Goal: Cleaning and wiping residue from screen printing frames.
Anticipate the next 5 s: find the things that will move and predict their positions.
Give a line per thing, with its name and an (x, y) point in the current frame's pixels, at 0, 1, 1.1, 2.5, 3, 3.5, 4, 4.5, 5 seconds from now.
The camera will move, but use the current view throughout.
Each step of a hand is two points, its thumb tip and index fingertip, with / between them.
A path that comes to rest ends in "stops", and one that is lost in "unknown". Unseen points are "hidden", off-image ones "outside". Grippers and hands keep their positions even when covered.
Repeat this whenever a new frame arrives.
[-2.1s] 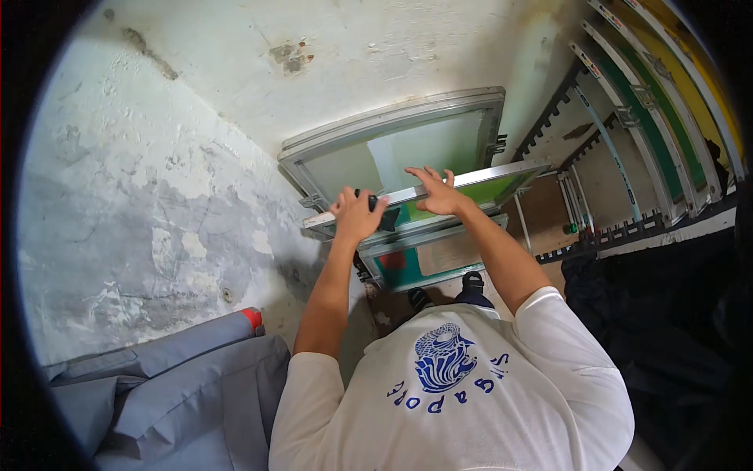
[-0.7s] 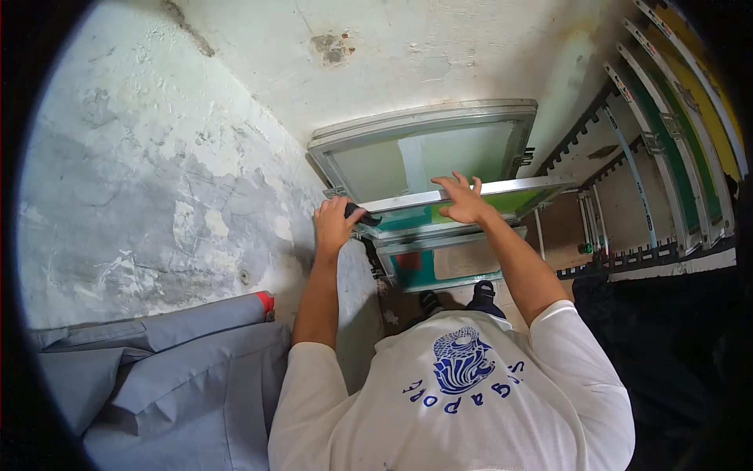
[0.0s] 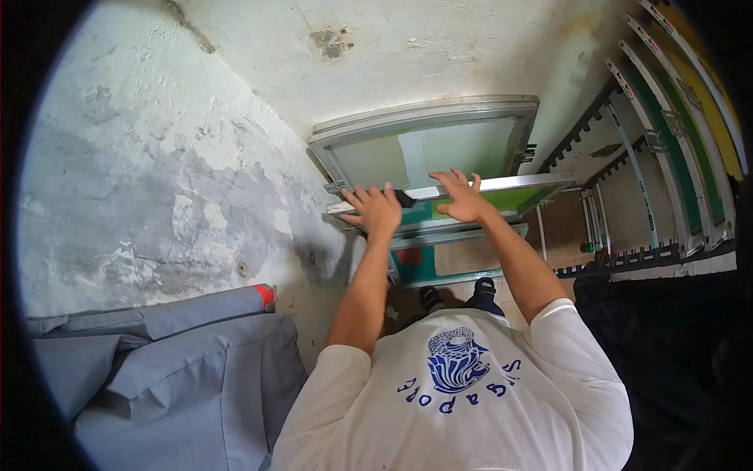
black wiping cloth: (400, 199) (425, 187) (438, 185) (469, 180) (471, 176) (500, 177) (519, 175) (523, 176) (503, 170)
aluminum screen frame with lime and teal mesh: (438, 208) (441, 206) (443, 207) (411, 207) (416, 206) (429, 203) (441, 199) (439, 200) (426, 201)
left hand: (387, 186)/(373, 189) (363, 192)/(347, 181) (368, 194)/(350, 182) (343, 202)/(318, 197) (359, 201)/(337, 194) (386, 201)/(365, 192) (399, 198)/(376, 187) (393, 200)/(371, 189) (371, 198)/(347, 190)
right hand: (442, 212)/(432, 177) (425, 210)/(421, 181) (439, 208)/(437, 180) (459, 210)/(475, 177) (462, 201)/(482, 175) (486, 182)/(500, 173) (505, 181)/(517, 169) (507, 181)/(515, 170) (511, 187)/(510, 169)

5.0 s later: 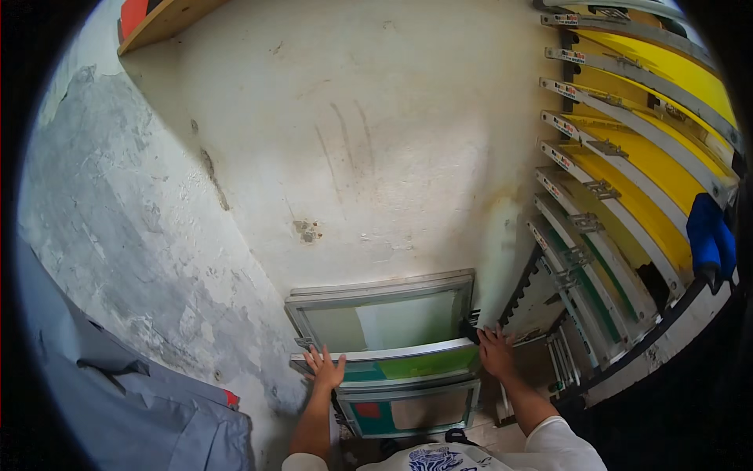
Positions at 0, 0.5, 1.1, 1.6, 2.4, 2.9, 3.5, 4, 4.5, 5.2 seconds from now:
black wiping cloth: (473, 332) (460, 335) (469, 338) (421, 352) (460, 344) (452, 347) (449, 344) (436, 355) (393, 366) (484, 348)
left hand: (345, 356)/(324, 346) (329, 356)/(307, 347) (339, 358)/(316, 349) (360, 363)/(336, 351) (350, 360)/(329, 350) (331, 360)/(311, 352) (334, 361)/(312, 353) (346, 369)/(324, 359) (359, 369)/(337, 358) (344, 371)/(322, 359)
right hand: (480, 347)/(479, 331) (475, 345)/(463, 334) (477, 338)/(467, 336) (438, 357)/(425, 351) (477, 351)/(463, 341) (453, 360)/(457, 341) (451, 354)/(456, 346) (429, 365)/(437, 351) (388, 381)/(390, 359) (476, 353)/(480, 347)

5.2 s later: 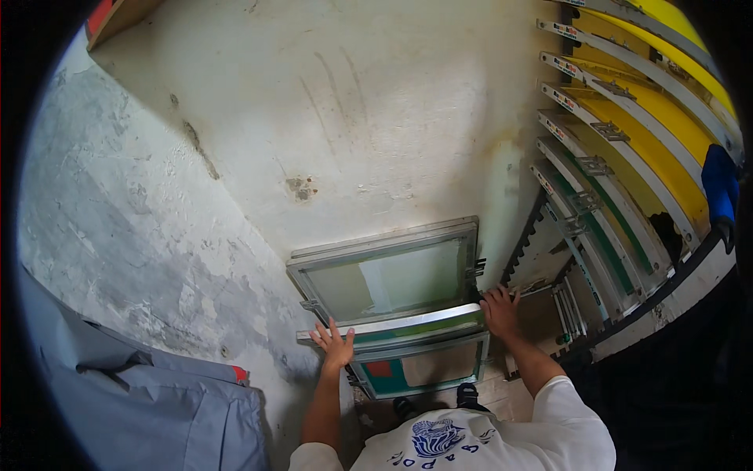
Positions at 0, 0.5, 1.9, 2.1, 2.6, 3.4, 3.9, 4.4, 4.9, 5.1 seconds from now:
black wiping cloth: (489, 298) (461, 306) (410, 329) (392, 337) (362, 339) (472, 295) (449, 301) (365, 328) (417, 315) (470, 302)
aluminum screen frame with lime and teal mesh: (405, 329) (389, 333) (432, 337) (431, 339) (425, 337) (393, 327) (396, 327) (428, 327) (424, 329) (410, 330)
left hand: (352, 331)/(329, 321) (335, 332)/(312, 322) (335, 343)/(331, 330) (335, 347)/(341, 332) (330, 358)/(323, 331) (287, 340)/(274, 318) (295, 343)/(288, 315) (336, 351)/(333, 328) (336, 350)/(315, 323) (325, 348)/(301, 323)
right hand: (481, 304)/(485, 297) (466, 316)/(458, 301) (409, 354)/(380, 331) (391, 362)/(361, 336) (374, 359)/(346, 338) (475, 314)/(471, 289) (438, 333)/(441, 296) (353, 355)/(342, 318) (421, 338)/(410, 309) (477, 324)/(472, 296)

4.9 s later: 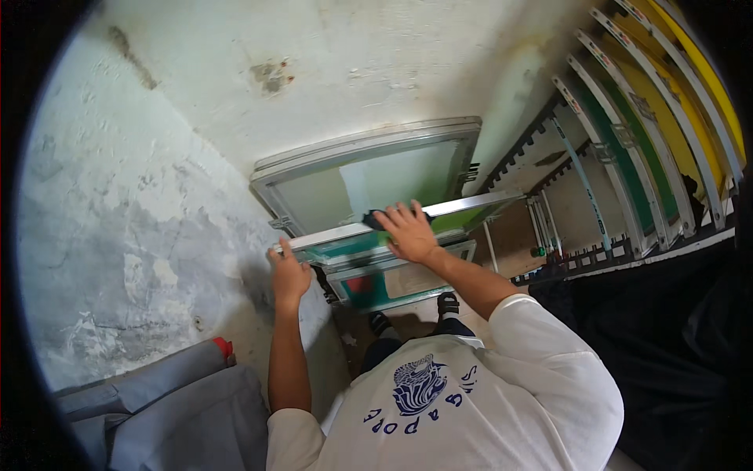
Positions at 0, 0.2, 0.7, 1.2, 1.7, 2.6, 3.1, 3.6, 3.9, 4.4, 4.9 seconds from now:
black wiping cloth: (387, 219) (440, 204) (471, 192) (425, 207) (344, 231) (372, 209) (458, 181) (466, 189) (416, 174) (367, 202) (437, 197)
aluminum screen frame with lime and teal mesh: (394, 233) (379, 235) (374, 236) (381, 231) (394, 231) (382, 225) (370, 229) (370, 233) (381, 229) (395, 225) (399, 220)
left hand: (304, 264)/(279, 238) (291, 263)/(264, 240) (265, 270)/(240, 243) (273, 262)/(260, 235) (311, 258)/(289, 234) (289, 251)/(259, 233) (267, 255)/(242, 237) (272, 259)/(249, 240) (291, 255)/(268, 235) (322, 250)/(295, 224) (321, 243)/(300, 220)
right hand: (392, 243)/(379, 213) (448, 227)/(442, 198) (472, 220)/(477, 189) (410, 240)/(411, 198) (339, 267)/(328, 223) (376, 240)/(375, 201) (463, 210)/(464, 179) (484, 199)/(470, 187) (427, 184)/(420, 167) (382, 217)/(374, 202) (449, 201)/(439, 186)

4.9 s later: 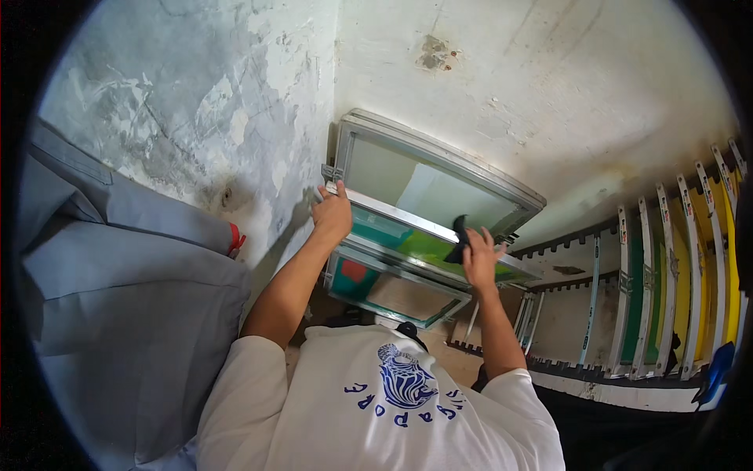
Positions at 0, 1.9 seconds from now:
black wiping cloth: (460, 240) (476, 241)
aluminum screen frame with lime and teal mesh: (418, 238) (394, 232)
left hand: (340, 212)/(335, 181) (412, 225)/(388, 199)
right hand: (467, 249)/(468, 231) (473, 262)/(480, 244)

